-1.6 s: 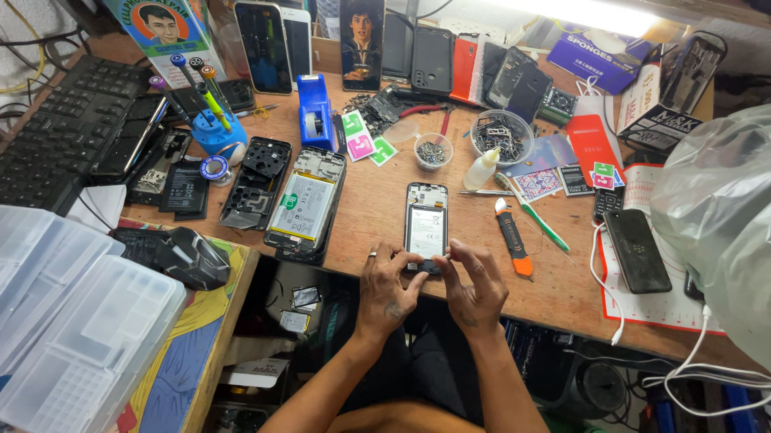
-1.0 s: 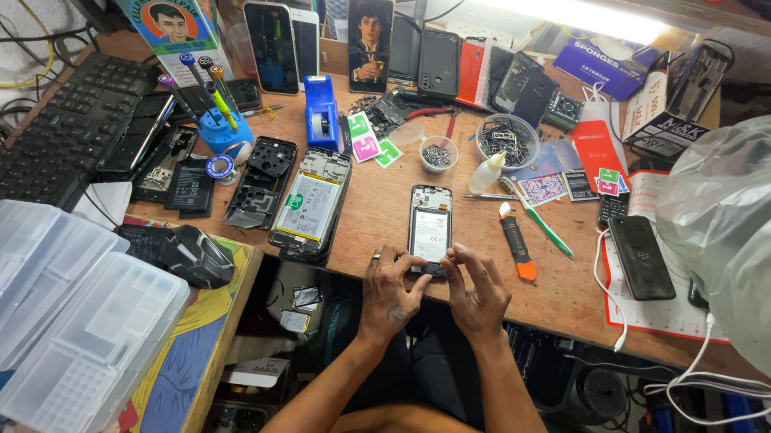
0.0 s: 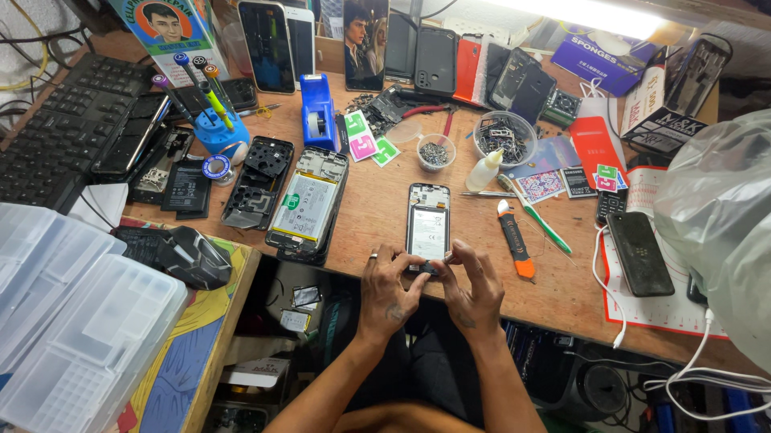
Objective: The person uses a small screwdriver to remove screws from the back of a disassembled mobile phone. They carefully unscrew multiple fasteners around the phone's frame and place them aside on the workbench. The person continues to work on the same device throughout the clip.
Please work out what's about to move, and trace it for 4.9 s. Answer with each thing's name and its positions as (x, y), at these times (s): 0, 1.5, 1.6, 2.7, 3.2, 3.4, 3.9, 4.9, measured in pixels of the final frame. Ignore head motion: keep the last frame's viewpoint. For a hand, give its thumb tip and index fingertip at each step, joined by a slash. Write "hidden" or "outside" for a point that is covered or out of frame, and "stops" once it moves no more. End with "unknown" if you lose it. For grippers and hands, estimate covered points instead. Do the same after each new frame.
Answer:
small red-handled screwdriver: (447, 256) (446, 254) (446, 255) (452, 255) (451, 253) (452, 252) (455, 251) (488, 251)
left hand: (427, 278)/(419, 264) (427, 277)/(419, 261) (428, 276)/(419, 262) (423, 275)/(417, 261) (422, 276)/(417, 261) (423, 276)/(417, 262) (423, 275)/(417, 261) (432, 194)/(430, 188)
right hand: (433, 264)/(455, 240) (438, 265)/(457, 235) (436, 266)/(453, 237) (448, 261)/(455, 238) (437, 268)/(452, 240) (445, 260)/(458, 234) (452, 259)/(464, 236) (494, 257)/(517, 237)

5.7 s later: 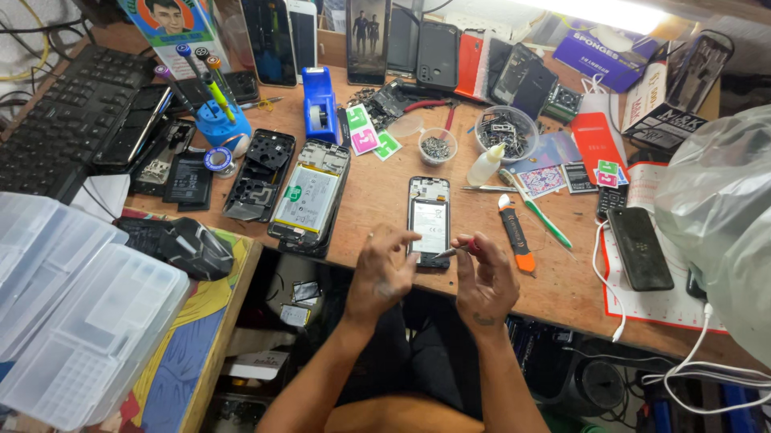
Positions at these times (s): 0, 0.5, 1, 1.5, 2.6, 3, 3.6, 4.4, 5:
small red-handled screwdriver: (459, 249) (440, 248) (437, 249) (431, 254) (432, 254) (435, 255) stops
left hand: (415, 256)/(417, 237) (417, 270)/(414, 254) stops
right hand: (460, 255)/(478, 234) (437, 254)/(449, 233) (432, 253)/(445, 234) (424, 264)/(431, 243) (425, 266)/(437, 243) (424, 271)/(438, 246) (438, 262)/(443, 241) (430, 264)/(439, 241) (434, 258)/(445, 236)

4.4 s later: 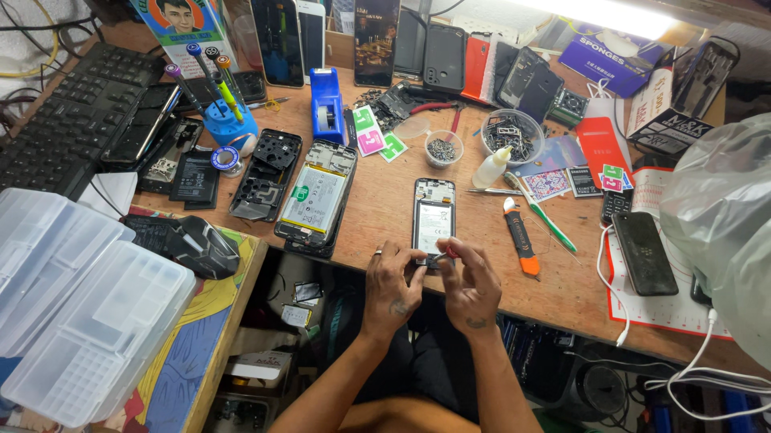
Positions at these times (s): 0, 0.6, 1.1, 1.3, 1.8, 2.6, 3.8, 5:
small red-handled screwdriver: (445, 253) (450, 250) (461, 250) (464, 250) (495, 249) (492, 247) (438, 248) (432, 254)
left hand: (425, 270)/(422, 255) (426, 268)/(424, 254) (430, 270)/(425, 253) (435, 271)/(428, 254) (437, 238)/(435, 235) (429, 179)/(435, 176) (421, 270)/(418, 247) (420, 268)/(417, 249)
right hand: (440, 264)/(451, 241) (445, 257)/(457, 236) (463, 255)/(475, 233) (466, 254)/(480, 233) (503, 254)/(525, 235) (497, 251)/(516, 232) (436, 255)/(446, 234) (420, 259)/(431, 242)

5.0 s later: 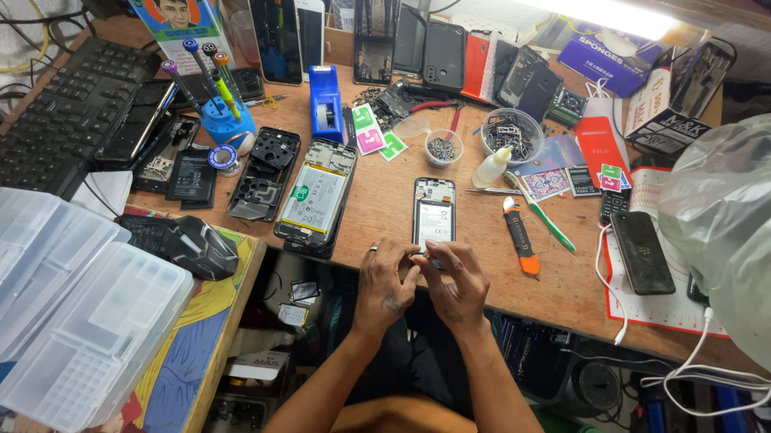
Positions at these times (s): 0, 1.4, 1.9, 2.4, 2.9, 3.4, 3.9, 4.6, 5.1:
small red-handled screwdriver: (431, 254) (431, 254) (429, 256) (432, 253) (439, 252) (439, 249) (446, 249) (448, 249) (439, 250)
right hand: (419, 259)/(430, 241) (419, 268)/(430, 248) (425, 258)/(429, 241) (425, 261)/(433, 240) (433, 255)/(445, 235) (435, 255)/(453, 228) (449, 254)/(469, 229) (447, 256)/(466, 232) (437, 255)/(453, 231)

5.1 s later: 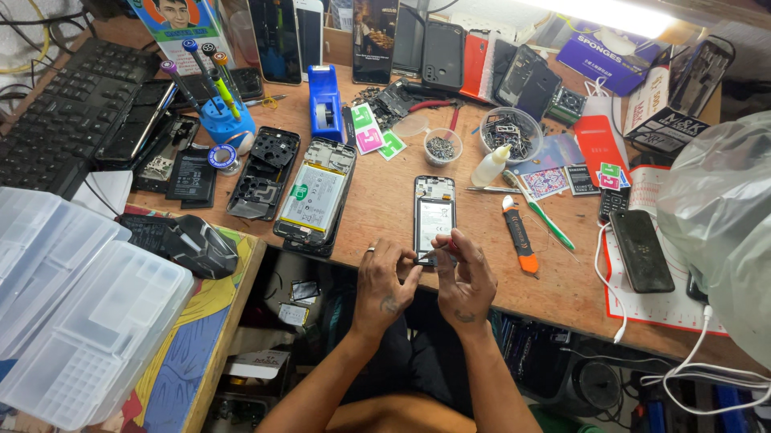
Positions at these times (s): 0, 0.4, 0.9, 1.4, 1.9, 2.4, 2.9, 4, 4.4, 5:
small red-handled screwdriver: (440, 250) (439, 250) (432, 254) (433, 255) (437, 251) (446, 251) (483, 249) (438, 241) (438, 239) (432, 236)
left hand: (420, 268)/(411, 259) (420, 268)/(412, 260) (418, 268)/(414, 260) (419, 265)/(417, 259) (417, 266)/(415, 261) (418, 262)/(414, 261) (435, 193)/(428, 197) (435, 269)/(421, 241) stops
right hand: (438, 255)/(453, 231) (439, 254)/(456, 229) (430, 257)/(438, 237) (423, 264)/(436, 240) (436, 257)/(447, 231) (448, 255)/(466, 231) (486, 253)/(512, 232) (440, 245)/(451, 222) (438, 243)/(450, 218) (427, 240)/(435, 217)

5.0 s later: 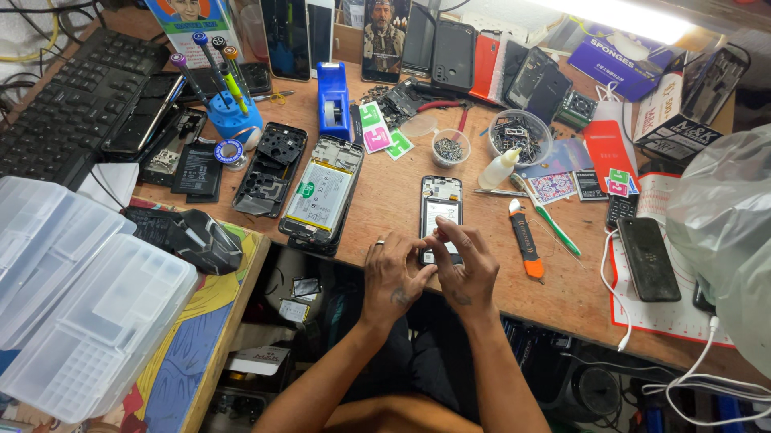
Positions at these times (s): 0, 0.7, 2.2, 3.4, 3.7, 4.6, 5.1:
small red-handled screwdriver: (436, 236) (438, 242) (439, 238) (442, 239) (444, 238) (461, 242) (502, 242)
left hand: (435, 269)/(421, 246) (434, 268)/(421, 245) (436, 269)/(423, 247) (436, 269)/(423, 245) (436, 269)/(422, 245) (428, 257)/(424, 255) (446, 167)/(443, 167)
right hand: (431, 240)/(440, 217) (427, 251)/(438, 229) (434, 246)/(446, 223) (430, 253)/(449, 225) (438, 248)/(454, 219) (461, 245)/(487, 222) (501, 245)/(532, 227)

